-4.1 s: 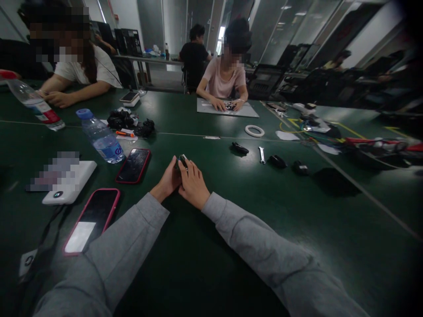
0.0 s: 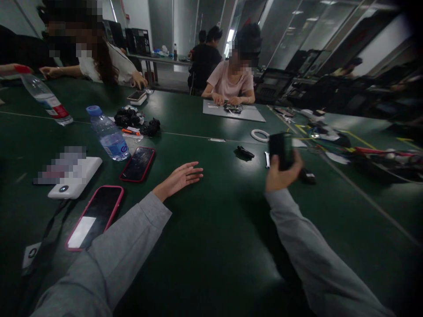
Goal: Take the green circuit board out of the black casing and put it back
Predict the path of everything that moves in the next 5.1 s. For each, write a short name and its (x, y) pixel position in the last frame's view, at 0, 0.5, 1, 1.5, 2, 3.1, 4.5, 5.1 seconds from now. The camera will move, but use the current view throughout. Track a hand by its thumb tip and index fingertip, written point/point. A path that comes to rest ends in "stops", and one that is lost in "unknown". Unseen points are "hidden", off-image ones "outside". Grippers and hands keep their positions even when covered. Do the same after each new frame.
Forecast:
left hand: (192, 168)/(197, 163) (194, 168)/(193, 163) (195, 170)/(194, 162) (195, 169)/(194, 162) (195, 168)/(194, 161) (194, 168)/(193, 160) (182, 158)/(199, 166) (184, 158)/(200, 164)

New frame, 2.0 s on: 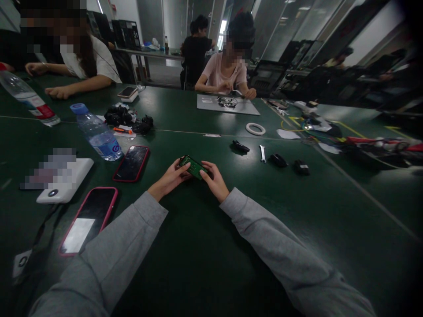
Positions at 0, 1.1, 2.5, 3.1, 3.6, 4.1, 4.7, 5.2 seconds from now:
green circuit board: (194, 167) (193, 168) hidden hidden (183, 169) (184, 169) (180, 171) (179, 171)
black casing: (194, 170) (192, 170) (189, 170) (190, 170) (194, 170) (204, 164) (197, 168) (194, 168)
left hand: (190, 165)/(189, 158) (188, 164)/(188, 157) (176, 155)/(195, 162) (178, 155)/(195, 160) (176, 154)/(194, 160) (172, 154)/(191, 160) stops
right hand: (201, 171)/(202, 162) (202, 169)/(202, 163) (185, 177)/(192, 163) (186, 178)/(195, 164) (191, 176)/(201, 163) (203, 170)/(210, 157) (194, 171)/(200, 161) (199, 168)/(201, 158)

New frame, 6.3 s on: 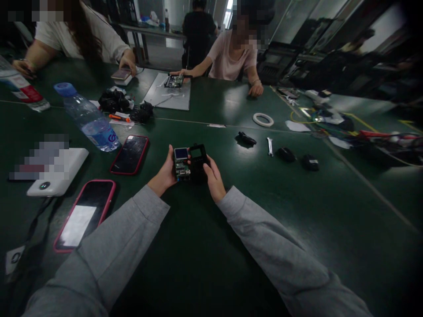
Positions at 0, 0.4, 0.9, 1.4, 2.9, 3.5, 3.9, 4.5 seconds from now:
right hand: (205, 163)/(202, 152) (207, 162)/(204, 152) (204, 163)/(200, 152) (202, 163)/(198, 154) (211, 163)/(210, 154) stops

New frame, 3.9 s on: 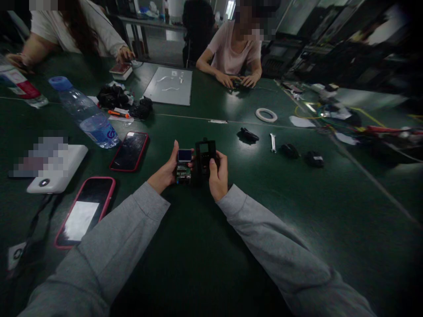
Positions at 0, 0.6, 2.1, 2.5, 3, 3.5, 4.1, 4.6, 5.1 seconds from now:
green circuit board: (184, 166) (184, 165) (184, 161) (182, 159) (188, 158) (196, 156) (180, 156) (181, 155) (187, 159)
black casing: (206, 159) (205, 159) (217, 157) (220, 159) (220, 159) (220, 159) (215, 158) (326, 173) hidden
left hand: (175, 140)/(194, 151) (177, 140)/(194, 151) (172, 138)/(189, 147) (173, 140)/(187, 146) (175, 140)/(193, 144) (186, 149)/(190, 139) (176, 141)/(192, 142) (175, 141)/(191, 143) (180, 142)/(194, 146)
right hand: (213, 160)/(213, 151) (212, 159)/(212, 152) (222, 154)/(218, 151) (195, 173)/(186, 166) (189, 172)/(183, 162) (208, 155)/(196, 156) (210, 163)/(214, 146) (299, 178)/(331, 160) unknown

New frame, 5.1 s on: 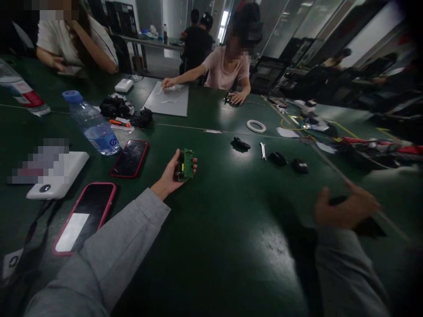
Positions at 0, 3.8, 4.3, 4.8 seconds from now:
green circuit board: (186, 165) (340, 193) (329, 195) (284, 179)
black casing: hidden (320, 199) (320, 197) (278, 181)
left hand: (180, 149)/(192, 153) (189, 153)/(198, 154) stops

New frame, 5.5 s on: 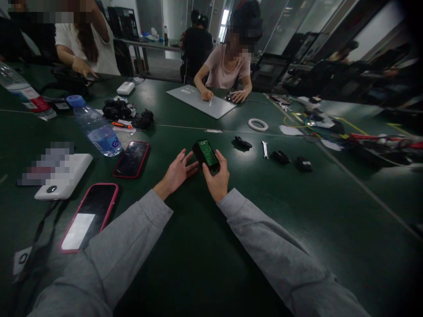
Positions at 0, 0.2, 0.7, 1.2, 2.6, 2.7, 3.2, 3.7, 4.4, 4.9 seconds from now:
green circuit board: (208, 152) (216, 151) (211, 153) (209, 153) (207, 154) (202, 156) (194, 160) stops
black casing: (206, 156) (213, 154) (208, 157) (207, 157) (205, 158) (202, 159) (194, 163) stops
left hand: (185, 154)/(188, 147) (191, 164)/(182, 145) (193, 167)/(183, 146) (184, 154)/(185, 148) (189, 156)/(191, 152) (191, 157)/(193, 154) (192, 158)/(189, 154) (191, 157)/(188, 153) stops
right hand: (205, 165)/(216, 150) (211, 161)/(223, 150) (208, 164)/(218, 152) (207, 164)/(217, 152) (205, 166)/(215, 153) (201, 169)/(208, 155) (200, 168)/(202, 156) stops

